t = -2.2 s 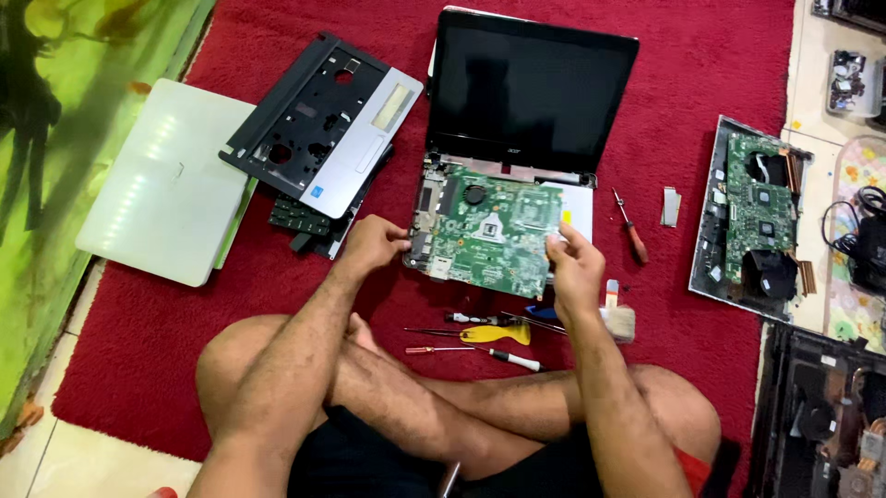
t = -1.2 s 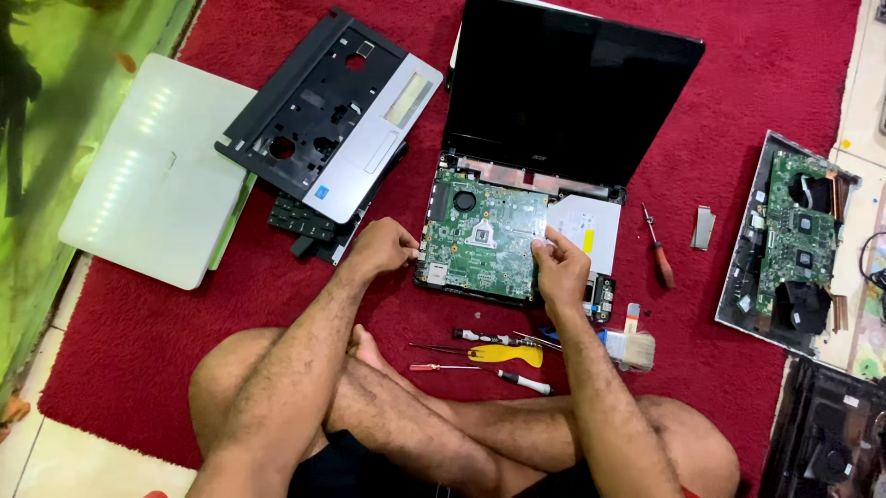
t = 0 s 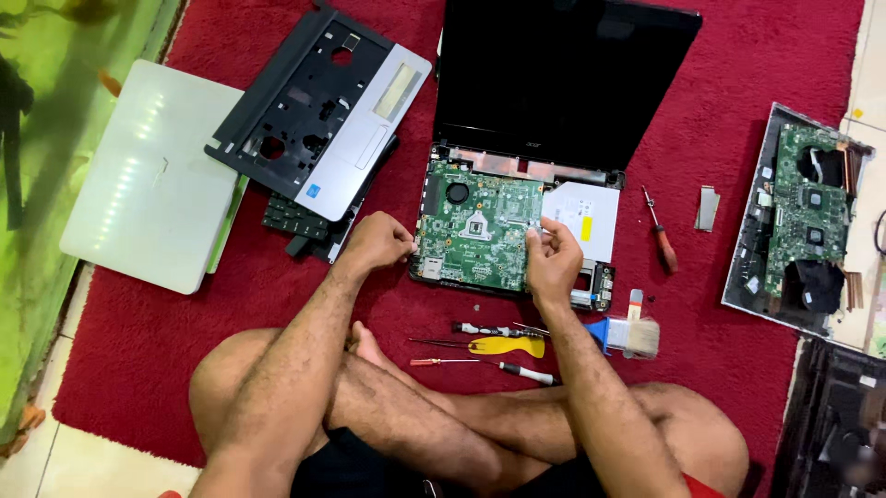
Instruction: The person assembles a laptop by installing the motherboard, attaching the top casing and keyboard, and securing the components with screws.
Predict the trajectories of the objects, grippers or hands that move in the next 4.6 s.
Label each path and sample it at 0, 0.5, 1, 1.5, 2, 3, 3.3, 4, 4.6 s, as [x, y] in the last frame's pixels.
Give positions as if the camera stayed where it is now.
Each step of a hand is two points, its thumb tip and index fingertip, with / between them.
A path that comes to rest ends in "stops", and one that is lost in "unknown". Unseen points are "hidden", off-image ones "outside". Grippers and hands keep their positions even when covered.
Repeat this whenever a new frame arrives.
green laptop motherboard: [476, 228] [476, 230] [474, 231] [480, 234] [480, 231] [482, 225] [462, 243] stops
silver optical drive: [583, 217] [583, 217] [583, 217] [600, 225] [579, 220] stops
black and silver precision screwdriver: [489, 329] [489, 329] [489, 329] [489, 329] [489, 329] [489, 329] [489, 329] [487, 325] [500, 314]
left hand: [414, 248]/[418, 247] [418, 249]/[417, 247] [418, 252]/[411, 243] [518, 266]/[528, 234] [517, 264]/[528, 232] [483, 278]/[484, 232] [461, 277]/[433, 220] [351, 236]/[354, 233] [361, 246]/[360, 244]
right hand: [531, 233]/[543, 219] [531, 237]/[539, 225] [528, 245]/[532, 232] [591, 243]/[614, 223] [574, 243]/[617, 221] [570, 261]/[618, 223] [558, 323]/[557, 312] [506, 350]/[506, 335] [511, 333]/[513, 325]

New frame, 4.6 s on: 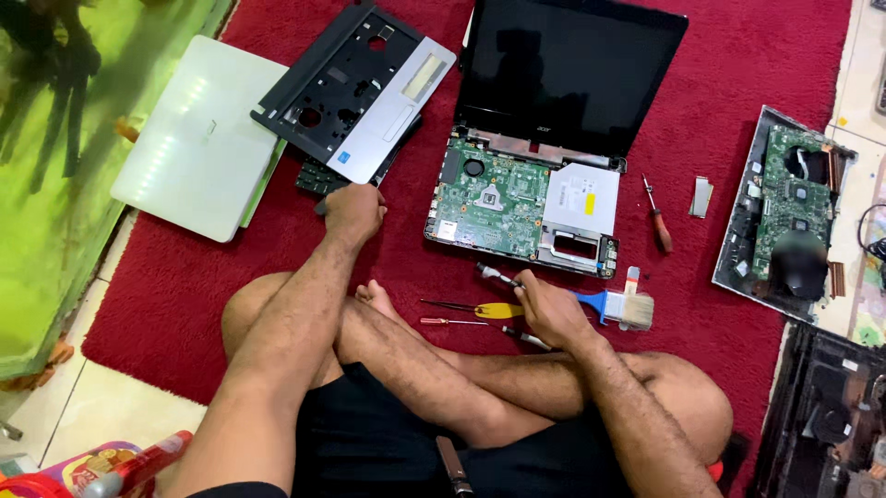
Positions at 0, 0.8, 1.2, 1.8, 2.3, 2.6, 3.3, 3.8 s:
black and silver precision screwdriver: [507, 279] [547, 221] [500, 174] [444, 158] [441, 164] [439, 166] [432, 165] [433, 170]
left hand: [383, 209]/[382, 208] [431, 194]/[437, 194] [444, 191]/[446, 188] [437, 212]/[439, 199] [437, 219]/[435, 213] [437, 218]/[429, 213] [442, 223]/[433, 216] [440, 232]/[439, 215]
right hand: [517, 293]/[519, 287] [519, 237]/[564, 192] [490, 174]/[529, 140] [449, 160]/[456, 138] [440, 171]/[441, 149] [433, 177]/[436, 157] [439, 167]/[426, 157] [437, 169]/[441, 164]

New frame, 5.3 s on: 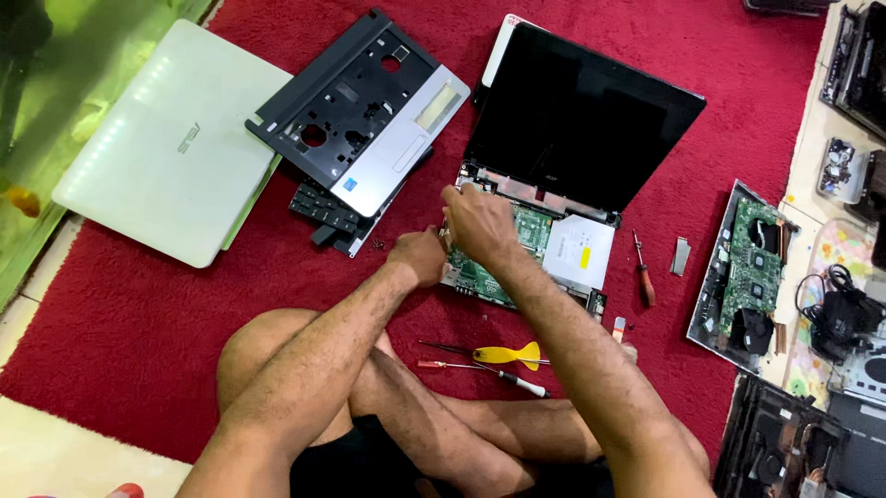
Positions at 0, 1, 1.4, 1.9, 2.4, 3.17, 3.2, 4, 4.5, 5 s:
black and silver precision screwdriver: [448, 219] [486, 329] [482, 330] [483, 329] [494, 333] stops
black and silver laptop top casing: [359, 112] [359, 112] [368, 105] [358, 104] [410, 77] [552, 224] [552, 222] [552, 244] [557, 245] [565, 245]
left hand: [447, 267]/[433, 251] [451, 257]/[444, 219] [402, 179]/[376, 152] [316, 134]/[300, 130] [291, 125]/[296, 122] [447, 193]/[452, 169] [447, 195]/[452, 169] [440, 236]/[444, 211] [444, 246]/[445, 211] [443, 246]/[443, 211]
right hand: [448, 213]/[451, 203] [501, 343]/[498, 330] [492, 340]/[495, 323] [490, 334]/[492, 316] [527, 300]/[526, 288] [628, 281]/[638, 260] [628, 280]/[638, 260] [603, 294]/[620, 278] [591, 302]/[614, 281] [576, 304]/[609, 281]

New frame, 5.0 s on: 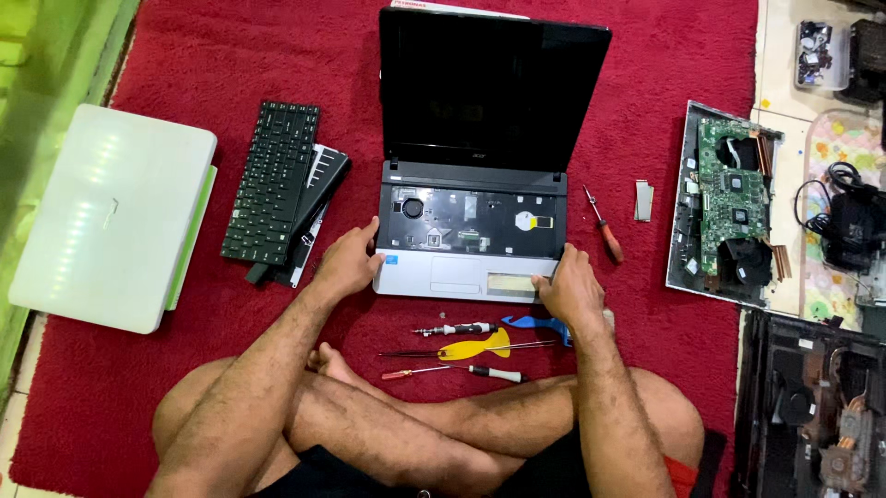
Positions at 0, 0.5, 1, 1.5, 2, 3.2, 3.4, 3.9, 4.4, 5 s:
black and silver laptop top casing: [471, 231] [470, 239] [462, 246] [490, 288] stops
black laptop keyboard: [271, 183] [271, 183] [271, 183] [279, 173] [267, 152] [479, 219] [479, 221] [476, 228] [474, 227] [486, 226]
left hand: [381, 256]/[375, 220] [438, 225]/[425, 184] [429, 220]/[425, 189] [310, 234]/[254, 189] [293, 207]/[229, 154] [402, 214]/[399, 177] [404, 216]/[403, 180] [405, 225]/[401, 194] [408, 224]/[406, 200] [445, 234]/[435, 205]
right hand: [535, 281]/[566, 248] [455, 218]/[476, 180] [467, 227]/[483, 185] [516, 276]/[536, 227] [519, 266]/[536, 226] [545, 223]/[553, 186] [539, 226]/[545, 192] [541, 232]/[547, 200] [542, 242]/[540, 204] [451, 227]/[454, 206]

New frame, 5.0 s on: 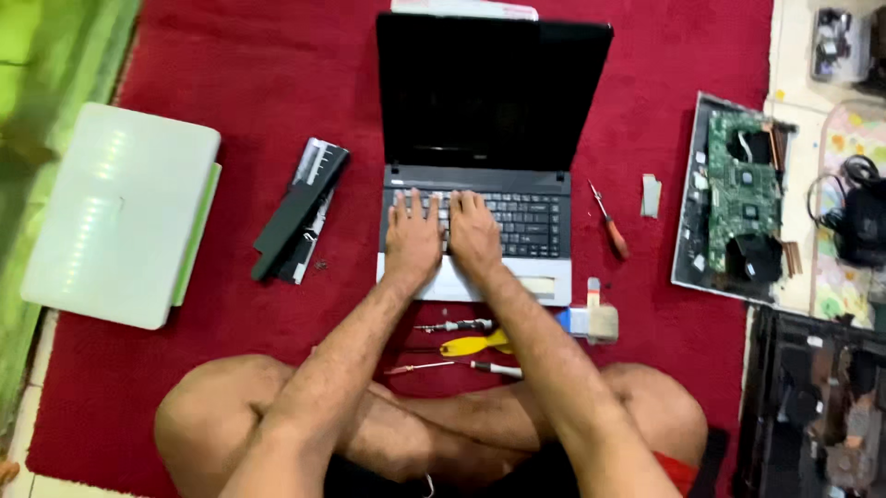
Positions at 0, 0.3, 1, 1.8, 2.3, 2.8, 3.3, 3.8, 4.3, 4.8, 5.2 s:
left hand: [444, 231]/[434, 202] [439, 233]/[433, 202] [399, 227]/[378, 209] [392, 211]/[380, 208] [395, 236]/[381, 208] [451, 235]/[441, 206] [478, 240]/[466, 206] [435, 271]/[428, 227] [513, 238]/[491, 192] stops
right hand: [450, 223]/[453, 202] [552, 223]/[533, 201] [557, 253]/[543, 216] [548, 261]/[548, 218] [546, 256]/[547, 215] [484, 251]/[500, 215] [478, 251]/[499, 212] [481, 239]/[503, 198] [500, 109]/[515, 51] [521, 85]/[544, 21] [509, 69]/[529, 18]

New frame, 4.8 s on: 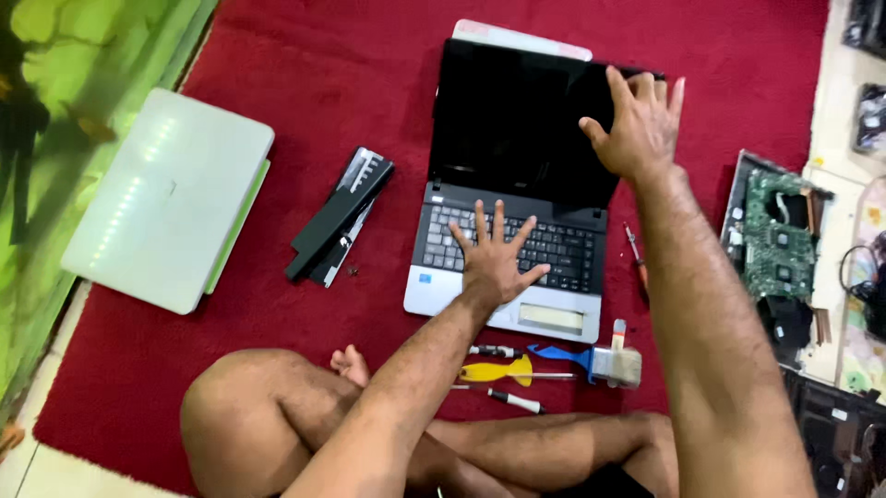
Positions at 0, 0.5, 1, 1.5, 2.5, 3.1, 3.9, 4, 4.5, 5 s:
black Acer laptop: [518, 194] [517, 193] [511, 243] [518, 265] [528, 245] [502, 249] [506, 263] stops
black and silver precision screwdriver: [493, 351] [493, 351] [493, 351] [493, 351] [493, 351] [493, 351] [493, 351] [493, 351] [469, 352] [470, 346]
left hand: [550, 266]/[535, 217] [548, 268]/[532, 218] [561, 274]/[526, 244] [476, 276]/[479, 244] [406, 207]/[428, 200] [434, 244]/[419, 215] [422, 245]/[403, 204] [409, 265]/[398, 223] [391, 268]/[394, 267] [416, 285]/[405, 287]
right hand: [579, 122]/[611, 64] [570, 105]/[597, 59] [569, 269]/[573, 254] [548, 298]/[550, 288] [666, 263]/[654, 250] [581, 265]/[594, 246] [525, 340]/[526, 319] [502, 382]/[501, 370] [479, 361]/[481, 353] [478, 359]/[485, 346]

